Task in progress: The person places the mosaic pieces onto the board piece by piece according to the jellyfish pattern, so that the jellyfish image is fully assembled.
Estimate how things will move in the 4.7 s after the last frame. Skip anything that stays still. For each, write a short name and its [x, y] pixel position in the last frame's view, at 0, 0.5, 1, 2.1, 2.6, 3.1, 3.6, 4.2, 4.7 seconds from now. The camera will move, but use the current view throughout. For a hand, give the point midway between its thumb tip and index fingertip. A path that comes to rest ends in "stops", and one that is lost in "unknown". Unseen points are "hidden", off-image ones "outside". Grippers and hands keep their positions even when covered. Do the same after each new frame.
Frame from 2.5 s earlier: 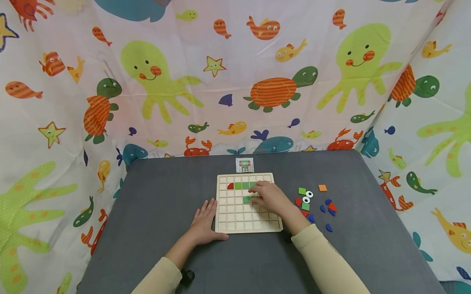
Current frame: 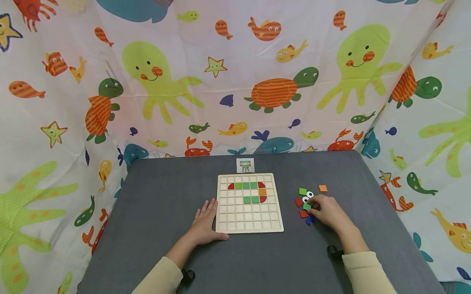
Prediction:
green square tile: [307, 207] [306, 202] [293, 194] [262, 193] [251, 195] [243, 198] [240, 199] stops
right hand: [308, 207] [307, 202] [294, 195] [263, 193] [252, 196] [244, 199] [242, 200] [239, 200] [243, 197]

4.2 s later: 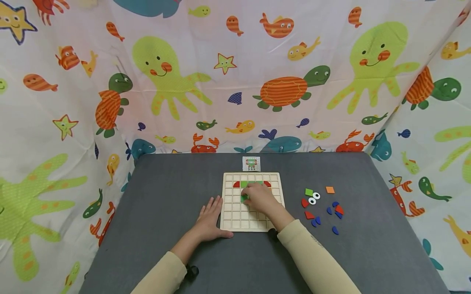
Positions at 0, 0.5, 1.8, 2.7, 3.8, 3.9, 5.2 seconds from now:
red quarter-circle tile: [305, 203] [305, 203] [305, 203] [303, 203] [284, 192] [279, 191] [244, 197]
right hand: [245, 199] [248, 196] [293, 199] [304, 204] [284, 193] [279, 193] [245, 198]

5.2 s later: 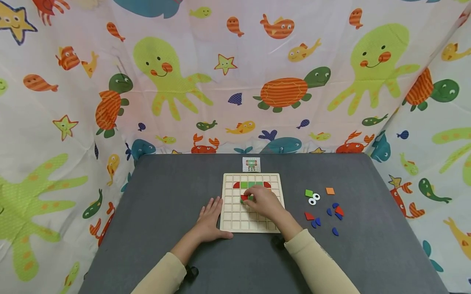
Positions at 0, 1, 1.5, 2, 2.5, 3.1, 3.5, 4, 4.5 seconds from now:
right hand: [245, 199] [238, 199] [238, 197] [246, 194] [261, 190] [285, 187] [302, 187] [322, 187] [327, 191]

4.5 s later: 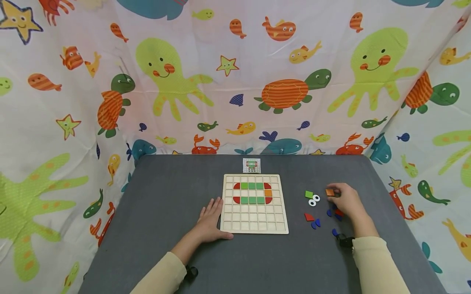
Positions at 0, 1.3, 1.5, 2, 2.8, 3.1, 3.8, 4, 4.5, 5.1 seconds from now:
orange square tile: [330, 193] [314, 184] [307, 184] [288, 187] [262, 189] [254, 190] [241, 190] [239, 192] stops
right hand: [326, 192] [313, 185] [307, 184] [288, 187] [261, 188] [253, 189] [240, 189] stops

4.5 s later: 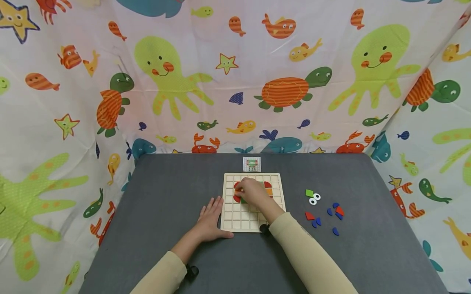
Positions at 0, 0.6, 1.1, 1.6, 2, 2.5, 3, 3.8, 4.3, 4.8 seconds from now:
round white eye tile: [317, 196] [317, 196] [317, 196] [317, 196] [317, 196] [317, 196] [317, 196] [317, 196] [318, 193] [310, 187]
right hand: [237, 192] [237, 190] [239, 189] [247, 185] [261, 183] [288, 184] [314, 190] [315, 197] [317, 193] [309, 188]

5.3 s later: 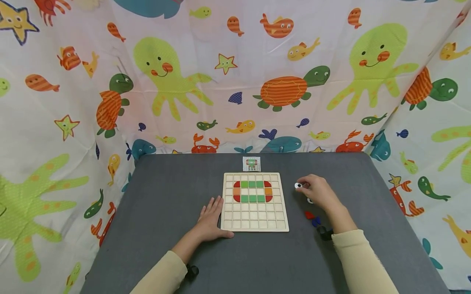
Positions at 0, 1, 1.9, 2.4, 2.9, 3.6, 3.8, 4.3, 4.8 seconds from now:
round white eye tile: [298, 185] [273, 185] [261, 190] stops
right hand: [298, 186] [272, 186] [260, 190] [260, 190] [259, 190] [264, 187] [272, 185] [297, 189] [310, 199]

